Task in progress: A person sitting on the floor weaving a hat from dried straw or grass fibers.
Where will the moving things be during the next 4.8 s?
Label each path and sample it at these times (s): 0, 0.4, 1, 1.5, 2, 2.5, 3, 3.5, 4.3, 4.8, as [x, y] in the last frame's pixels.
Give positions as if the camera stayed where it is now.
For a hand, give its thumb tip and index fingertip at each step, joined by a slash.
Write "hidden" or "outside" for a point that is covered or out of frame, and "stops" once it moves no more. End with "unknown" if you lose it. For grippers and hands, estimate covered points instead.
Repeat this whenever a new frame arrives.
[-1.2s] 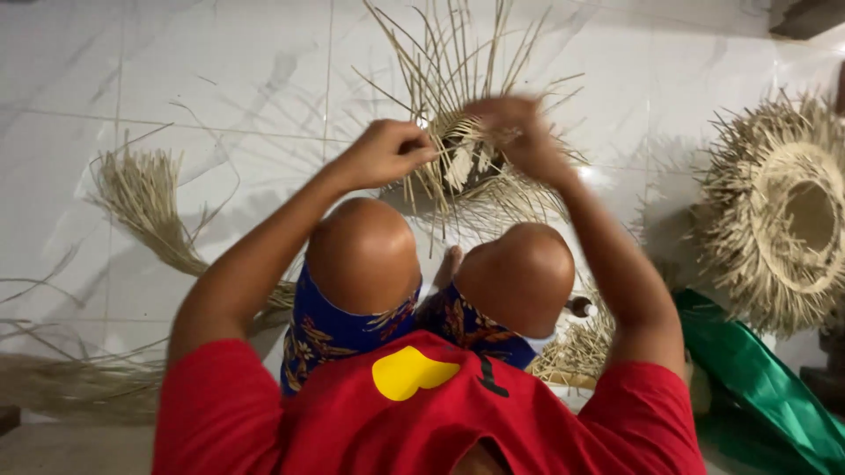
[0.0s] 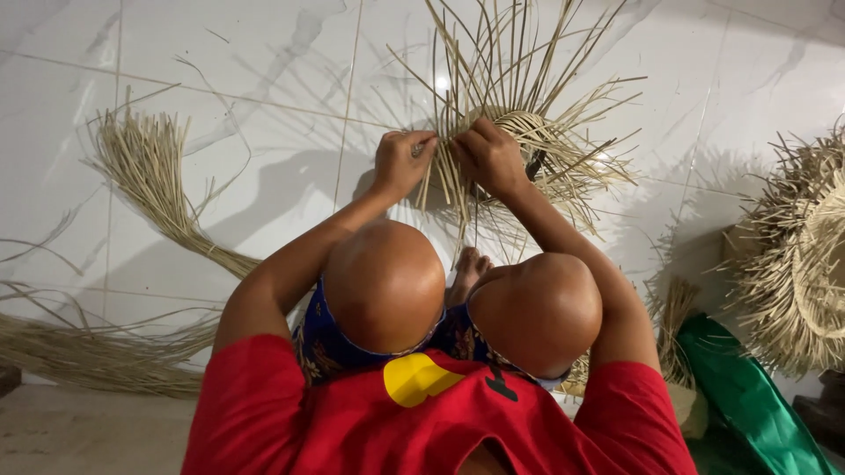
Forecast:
left hand: [435, 142]/[435, 138] [437, 141]/[441, 138] [435, 138]/[438, 138] [439, 141]/[444, 135] [443, 140]/[446, 135] [444, 136]/[441, 139] [443, 135]/[442, 140] [449, 138]/[436, 144] [452, 138]/[437, 147] [462, 145]/[461, 143]
right hand: [457, 141]/[461, 142] [456, 138]/[461, 139] [435, 140]/[443, 142] [443, 130]/[454, 129] [446, 136]/[451, 136] [447, 141]/[451, 147] [459, 140]/[469, 143] [464, 227]/[462, 230] [505, 187]/[499, 190] [370, 177]/[360, 168]

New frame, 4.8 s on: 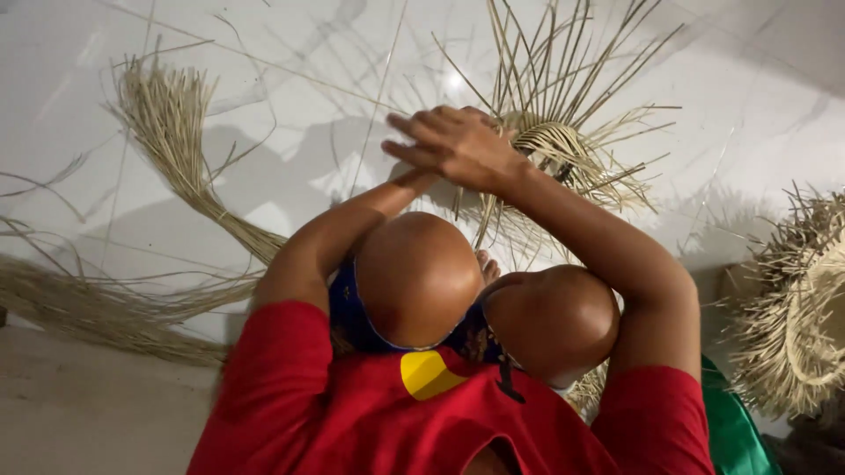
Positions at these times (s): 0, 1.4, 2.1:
partly woven straw hat: [535, 153] [514, 148] [520, 139]
left hand: [484, 137]/[484, 134] [489, 125]/[474, 134] [450, 115]/[440, 126]
right hand: [407, 152]/[398, 141] [492, 135]/[490, 135] [411, 129]/[401, 129]

